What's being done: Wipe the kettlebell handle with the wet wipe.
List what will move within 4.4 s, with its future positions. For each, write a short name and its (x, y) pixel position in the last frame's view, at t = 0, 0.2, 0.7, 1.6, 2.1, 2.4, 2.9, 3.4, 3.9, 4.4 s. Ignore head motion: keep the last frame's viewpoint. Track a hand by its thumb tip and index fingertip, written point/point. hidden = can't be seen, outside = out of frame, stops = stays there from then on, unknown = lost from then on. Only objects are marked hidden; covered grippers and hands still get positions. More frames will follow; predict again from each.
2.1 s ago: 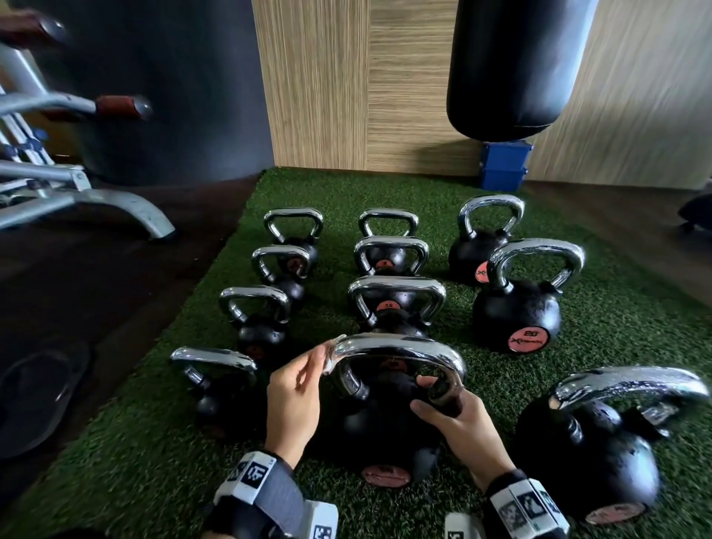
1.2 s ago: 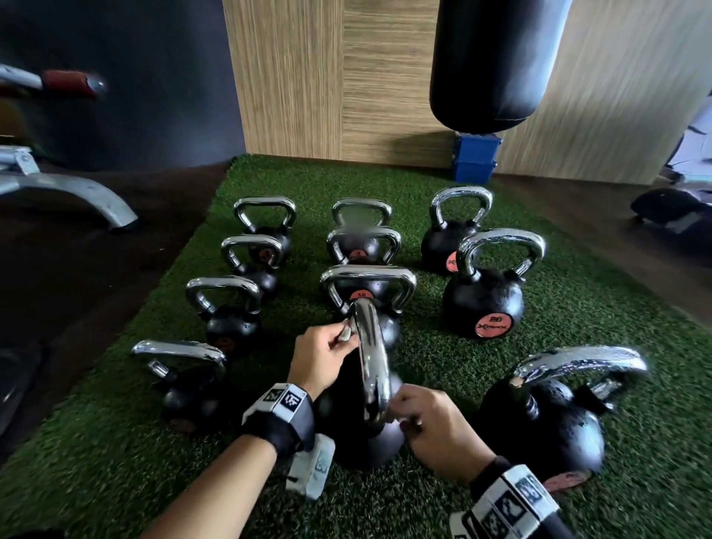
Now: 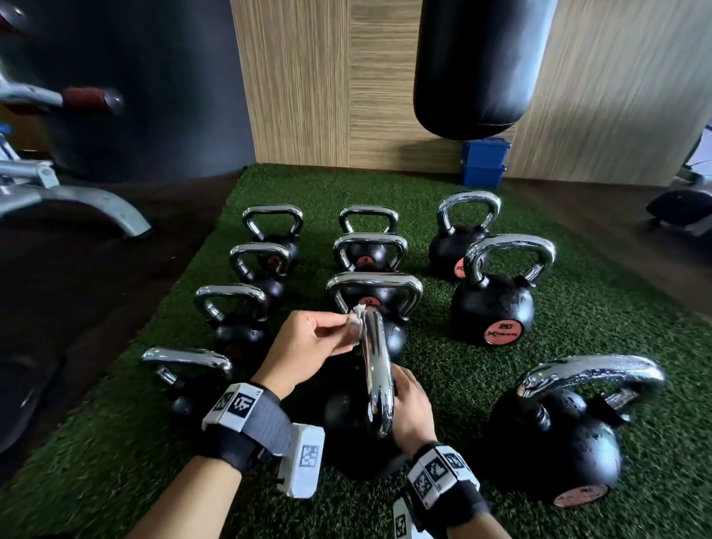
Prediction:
white wet wipe: (356, 319) (361, 319) (365, 390) (344, 361) (358, 328) (366, 330) (407, 351) (388, 351) (388, 327) (376, 316)
left hand: (356, 328)/(359, 317) (359, 329)/(358, 319) (361, 399)/(359, 386) (345, 381)/(346, 362) (347, 340)/(329, 323) (339, 341)/(319, 325) (397, 446)/(358, 358) (374, 449)/(372, 361) (374, 451)/(371, 359) (374, 449)/(366, 356)
right hand: (376, 383)/(375, 361) (376, 381)/(374, 362) (373, 381)/(374, 361) (412, 351)/(405, 338) (367, 344)/(367, 314) (379, 335)/(378, 324) (403, 349)/(409, 349) (387, 346)/(386, 347) (392, 328)/(387, 316) (388, 329)/(379, 312)

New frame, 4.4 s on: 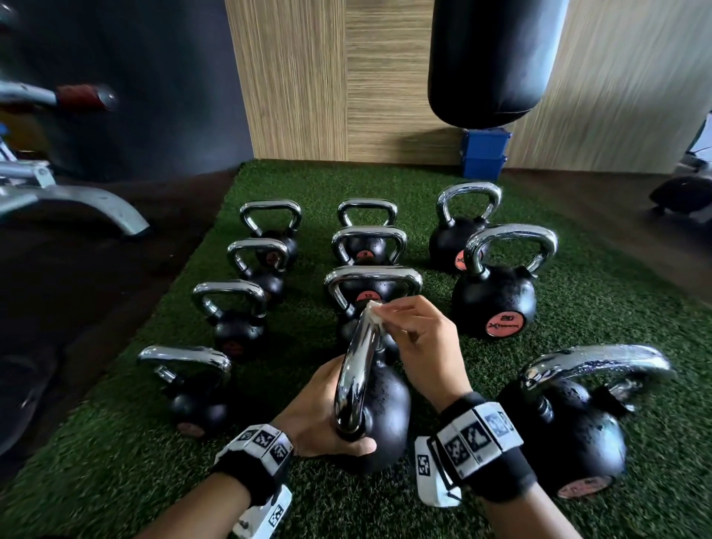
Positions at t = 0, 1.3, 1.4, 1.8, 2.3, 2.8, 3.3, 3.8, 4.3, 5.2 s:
white wet wipe: (374, 310) (370, 401) (368, 396) (357, 379) (343, 358) (382, 340) (386, 334) (389, 329) (441, 336) (599, 356)
left hand: (375, 444)/(365, 350) (375, 443)/(368, 365) (375, 441)/(372, 360) (373, 441)/(368, 364) (376, 442)/(367, 357) (374, 445)/(366, 353) (377, 449)/(366, 352) (364, 450)/(358, 330) (363, 397)/(383, 312) (484, 369)/(503, 310)
right hand: (387, 322)/(377, 306) (366, 403)/(362, 394) (364, 403)/(354, 402) (363, 397)/(355, 409) (364, 376)/(342, 362) (355, 352)/(375, 342) (375, 332)/(385, 331) (365, 331)/(389, 323) (384, 331)/(367, 308) (564, 368)/(552, 351)

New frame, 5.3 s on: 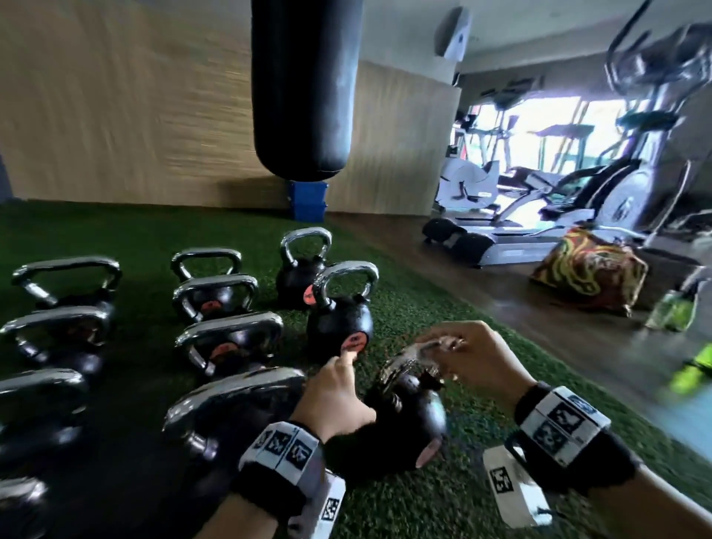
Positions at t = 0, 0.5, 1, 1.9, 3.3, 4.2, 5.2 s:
white wet wipe: (443, 343) (484, 333) (449, 322) (453, 339) (462, 371) (427, 338) (386, 411)
wet black kettlebell with chrome handle: (403, 411) (427, 396) (423, 397) (419, 401) (456, 379) (419, 402) (416, 405)
left hand: (373, 407)/(356, 349) (416, 421)/(382, 409) (409, 403)/(388, 406) (404, 400)/(371, 395) (465, 368)/(453, 373) (432, 344)/(419, 335) (380, 402)/(390, 410)
right hand: (424, 357)/(416, 345) (461, 337)/(460, 327) (448, 331)/(441, 317) (460, 338)/(451, 331) (469, 377)/(475, 363) (428, 380)/(418, 375) (428, 379)/(417, 372)

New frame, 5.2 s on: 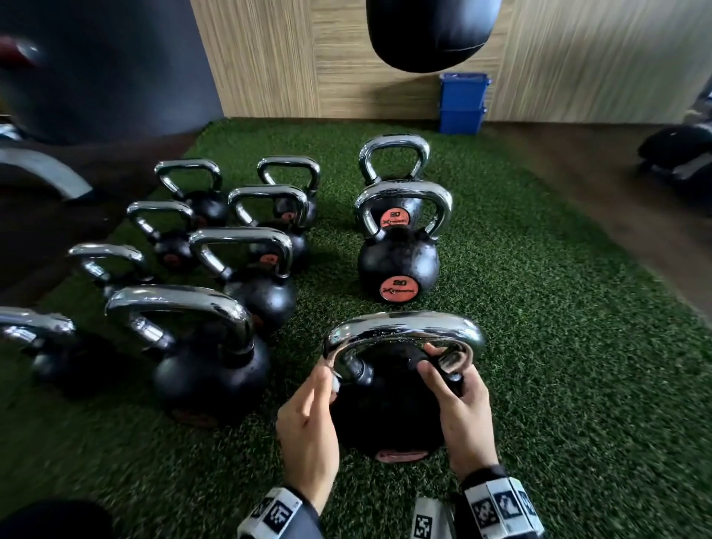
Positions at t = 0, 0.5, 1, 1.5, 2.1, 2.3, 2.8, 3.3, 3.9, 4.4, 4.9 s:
white wet wipe: (334, 380) (347, 323) (386, 311) (390, 293) (399, 308) (400, 322) (392, 393) (389, 394) (375, 331) (416, 323) (451, 329)
wet black kettlebell with chrome handle: (398, 389) (402, 381) (403, 369) stops
left hand: (327, 367)/(345, 381) (356, 328)/(348, 318) (387, 314)/(390, 310) (395, 288)/(401, 286) (388, 322)/(397, 296) (391, 336)/(398, 309) (396, 392)/(408, 376) (391, 397)/(400, 378) (359, 342)/(368, 333) (389, 340)/(403, 322) (431, 420)/(397, 335)
right hand: (425, 365)/(428, 349) (458, 426)/(444, 406) (413, 335)/(415, 321) (411, 335)/(407, 328) (413, 338)/(408, 332) (413, 336)/(408, 330) (416, 337)/(406, 330) (414, 343)/(412, 329) (379, 368)/(383, 324) (413, 344)/(421, 328) (450, 343)/(457, 333)

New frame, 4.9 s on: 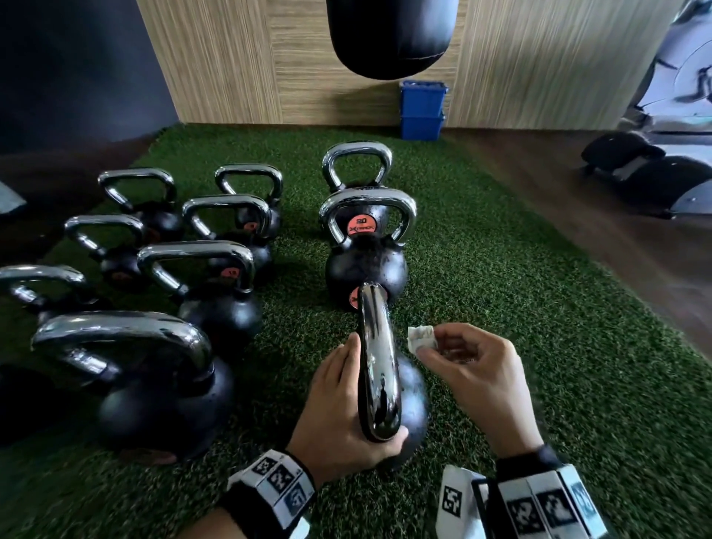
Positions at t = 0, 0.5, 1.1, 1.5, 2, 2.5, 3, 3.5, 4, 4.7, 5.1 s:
white wet wipe: (421, 339) (398, 325) (397, 296) (381, 316) (367, 395) (368, 420) (361, 387) (354, 358) (348, 331) (396, 310) (401, 305)
left hand: (405, 434)/(367, 347) (376, 433)/(373, 358) (378, 435)/(370, 352) (379, 432)/(369, 342) (372, 430)/(384, 364) (374, 447)/(368, 372) (378, 436)/(380, 375) (376, 435)/(375, 358) (380, 423)/(378, 343) (382, 439)/(379, 345) (380, 439)/(396, 352)
right hand: (420, 353)/(427, 343) (394, 332)/(396, 327) (402, 306)/(405, 284) (392, 332)/(383, 314) (364, 421)/(373, 393) (363, 435)/(367, 412) (363, 403)/(353, 401) (362, 390)/(347, 385) (367, 361)/(360, 333) (387, 313)/(395, 313) (385, 326)/(390, 334)

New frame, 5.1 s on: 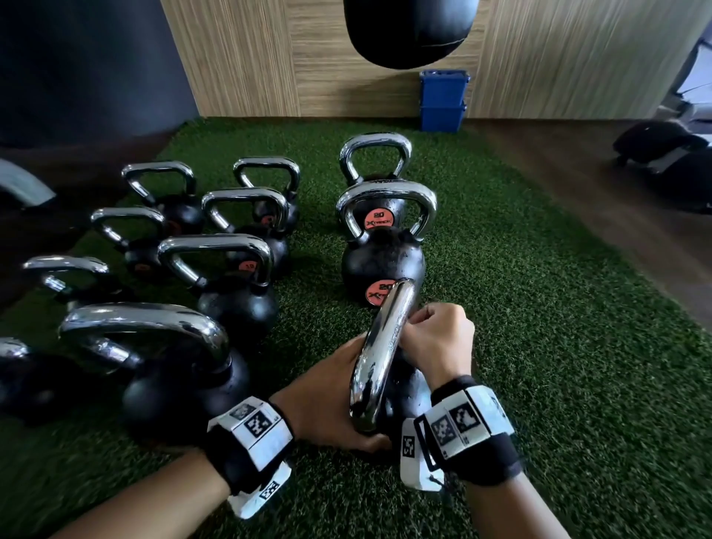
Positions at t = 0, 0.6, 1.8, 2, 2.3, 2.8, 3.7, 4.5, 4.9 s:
white wet wipe: (420, 302) (429, 293) (493, 295) (490, 229) (476, 183) (430, 165) (378, 170) (430, 187) (440, 217)
left hand: (396, 439)/(414, 350) (391, 387)/(404, 322) (383, 282)/(398, 291) (349, 247)/(382, 245) (334, 212)/(349, 208) (319, 218)/(317, 212) (384, 233)/(368, 239) (382, 229)/(363, 232) (382, 229)/(362, 234)
right hand: (403, 322)/(407, 332) (423, 304)/(394, 258) (475, 293)/(463, 279) (478, 229)/(469, 224) (475, 176)/(463, 174) (433, 161)/(425, 152) (385, 178)/(376, 171) (433, 186)/(435, 180) (438, 219)/(437, 214)

